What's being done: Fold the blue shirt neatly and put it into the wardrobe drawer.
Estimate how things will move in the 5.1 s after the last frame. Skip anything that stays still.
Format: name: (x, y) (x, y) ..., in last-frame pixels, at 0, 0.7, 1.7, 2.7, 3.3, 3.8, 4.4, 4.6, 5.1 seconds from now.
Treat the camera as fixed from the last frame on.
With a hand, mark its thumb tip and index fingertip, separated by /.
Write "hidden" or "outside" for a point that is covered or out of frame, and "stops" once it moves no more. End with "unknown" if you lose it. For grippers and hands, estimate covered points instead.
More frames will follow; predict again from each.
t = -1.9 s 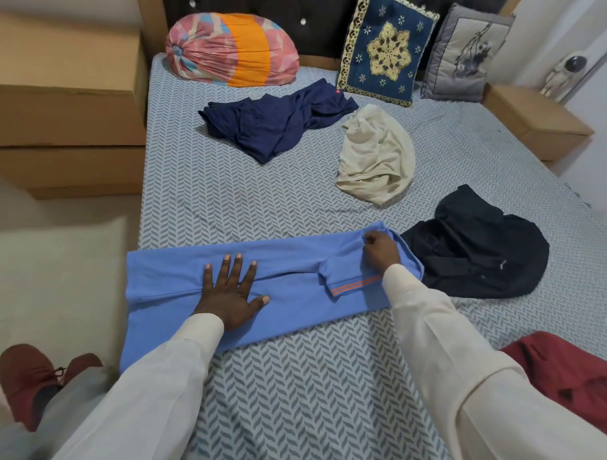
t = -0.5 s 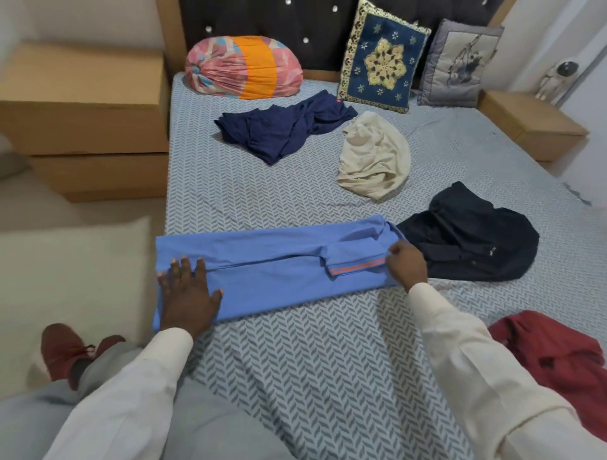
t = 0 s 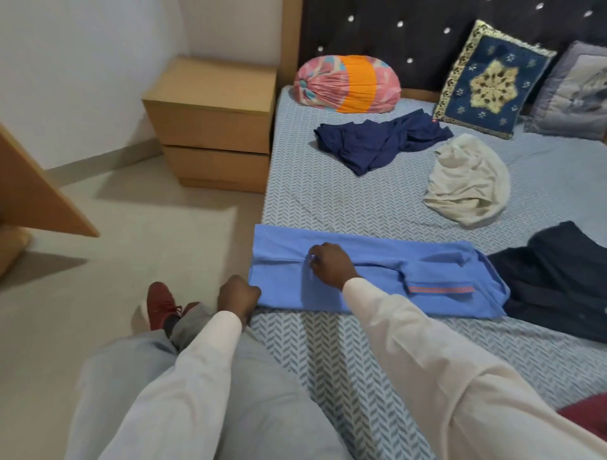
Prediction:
light blue polo shirt: (375, 272) (394, 268) (392, 267) (357, 275) (379, 273) (380, 276) (370, 278) (361, 281) (315, 278)
left hand: (258, 292)/(246, 292) (280, 294)/(284, 275) (294, 294)/(286, 296) (288, 292)/(288, 272) (342, 318)/(336, 285) (343, 299)/(337, 272) (330, 306)/(337, 298) (326, 308)/(335, 298) (250, 290)/(259, 280)
right hand: (312, 260)/(312, 257) (291, 241)/(301, 235) (279, 260)/(295, 254) (312, 262)/(319, 234) (417, 276)/(416, 252) (431, 307)/(427, 283) (340, 254)/(336, 259) (333, 243)/(333, 240) (296, 238)/(286, 238)

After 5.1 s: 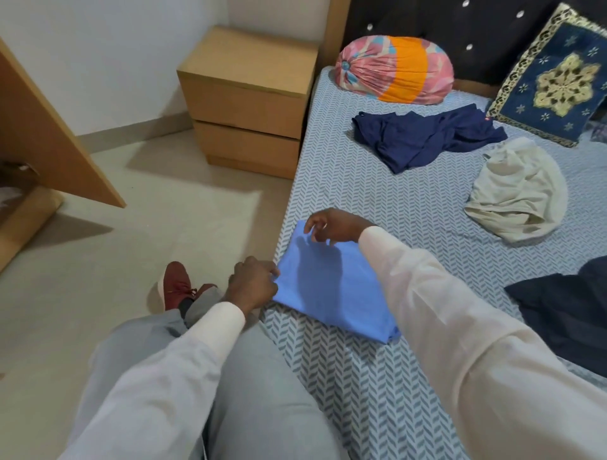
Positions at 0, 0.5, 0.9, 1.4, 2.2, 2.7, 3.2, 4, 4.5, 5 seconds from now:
light blue polo shirt: (337, 283) (339, 280) (338, 278) (366, 282) (349, 299) (398, 315) (362, 328) (360, 327) (359, 318) (361, 318)
left hand: (268, 286)/(277, 276) (397, 354)/(379, 318) (364, 362)/(371, 332) (357, 299)/(354, 292) (344, 334)/(346, 333) (334, 276)/(349, 269) (326, 306)/(313, 295) (322, 272)/(318, 278) (326, 262)/(325, 261) (326, 307)/(311, 314)
right hand: (321, 237)/(310, 235) (417, 265)/(392, 262) (408, 264)/(391, 263) (430, 262)/(428, 258) (393, 341)/(383, 311) (483, 296)/(468, 282) (409, 309)/(414, 311) (408, 284)/(410, 297) (411, 273)/(410, 277) (403, 315)/(417, 324)

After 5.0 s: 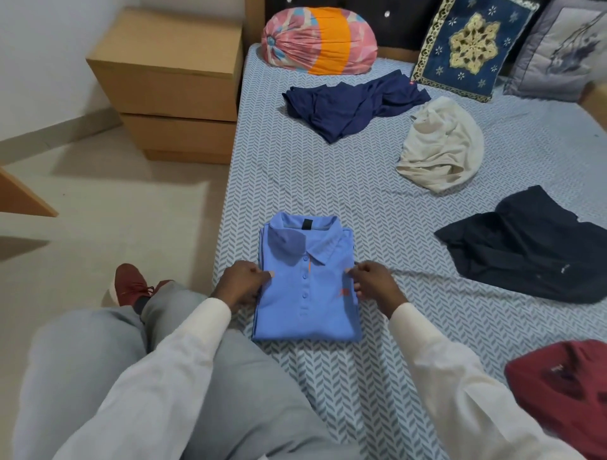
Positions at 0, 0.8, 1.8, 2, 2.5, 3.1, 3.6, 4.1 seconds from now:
left hand: (272, 276)/(257, 285) (262, 302)/(248, 293) (262, 271)/(255, 279) (262, 270)/(256, 281) (266, 318)/(251, 321) (299, 329)/(283, 301) (273, 259)/(273, 265) (273, 225)/(262, 226)
right hand: (345, 271)/(357, 276) (350, 302)/(357, 289) (351, 274)/(357, 275) (353, 277)/(363, 279) (353, 314)/(366, 315) (341, 313)/(360, 279) (297, 255)/(308, 236) (311, 260)/(301, 259)

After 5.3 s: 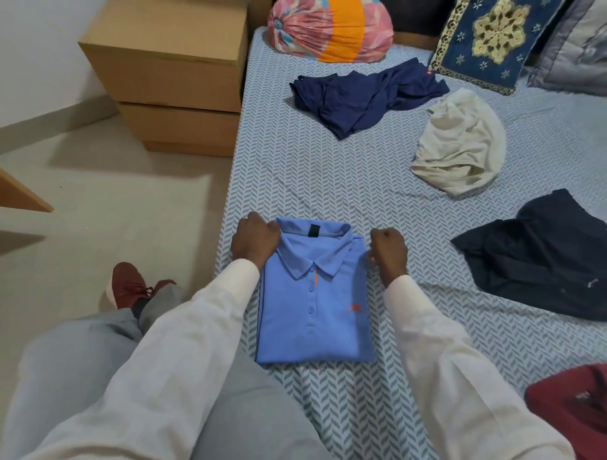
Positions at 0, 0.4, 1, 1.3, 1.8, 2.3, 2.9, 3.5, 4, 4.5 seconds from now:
light blue polo shirt: (315, 294) (314, 294) (314, 297) (316, 300) (317, 304) (315, 302) (315, 300) (299, 287) (89, 234) hidden
left hand: (270, 222)/(259, 227) (274, 253)/(261, 262) (271, 296)/(255, 297) (275, 308)/(256, 319) (260, 332)/(251, 321) (277, 293)/(264, 288) (279, 283)/(275, 240) (271, 285)/(268, 234) (92, 238)/(109, 164) outside
right hand: (372, 231)/(373, 244) (357, 246)/(361, 253) (356, 295)/(373, 298) (352, 310)/(373, 318) (357, 346)/(380, 352) (346, 292)/(351, 300) (343, 289)/(353, 253) (338, 286)/(347, 239) (201, 249)/(225, 180) outside

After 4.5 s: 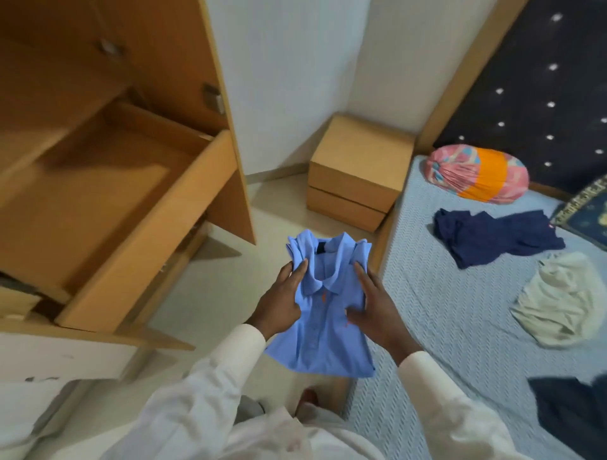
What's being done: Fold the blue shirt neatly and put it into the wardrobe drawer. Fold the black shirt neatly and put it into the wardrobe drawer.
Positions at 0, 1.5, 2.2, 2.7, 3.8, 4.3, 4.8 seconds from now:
light blue polo shirt: (324, 305) (76, 205) (80, 229) (61, 225) hidden hidden hidden
left hand: (292, 302)/(305, 258) (63, 240)/(24, 219) (100, 266)/(83, 262) (106, 213)/(102, 208) (293, 335)/(295, 332) (334, 352)/(337, 347) (451, 415)/(455, 410)
right hand: (350, 315)/(356, 263) (105, 196)/(66, 173) (132, 234)/(102, 214) (132, 193)/(119, 170) (303, 331)/(303, 326) (356, 352)/(354, 345) (463, 436)/(461, 429)

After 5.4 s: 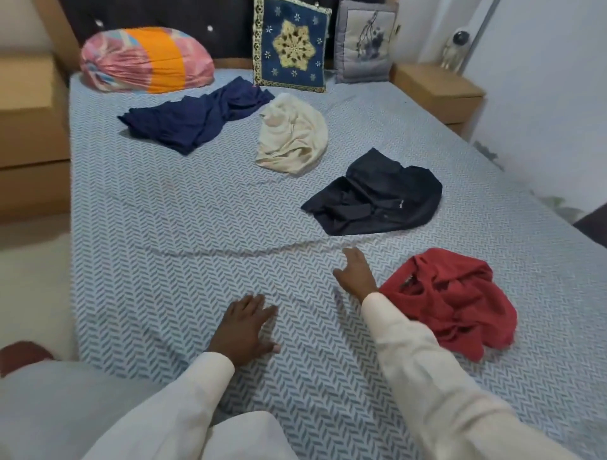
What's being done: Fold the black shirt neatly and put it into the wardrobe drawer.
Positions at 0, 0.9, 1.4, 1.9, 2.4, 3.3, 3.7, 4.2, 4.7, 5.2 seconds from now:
black shirt: (377, 197) (377, 197) (370, 197) (298, 243) (229, 216) (226, 228) (236, 235) (238, 220) (248, 223) (247, 236)
left hand: (282, 344)/(275, 300) (257, 311)/(251, 291) (246, 297)/(245, 290) (185, 291)/(192, 288) (46, 197)/(71, 198) (255, 360)/(253, 362) (155, 316)/(155, 305) (163, 234)/(151, 252) (128, 279)/(139, 265) (128, 299)/(138, 294)
right hand: (335, 270)/(344, 250) (276, 238)/(278, 228) (298, 242)/(297, 245) (184, 293)/(183, 291) (173, 184)/(177, 176) (208, 277)/(229, 275) (222, 297)/(212, 295) (239, 198)/(232, 199) (318, 243)/(316, 233) (159, 323)/(166, 290)

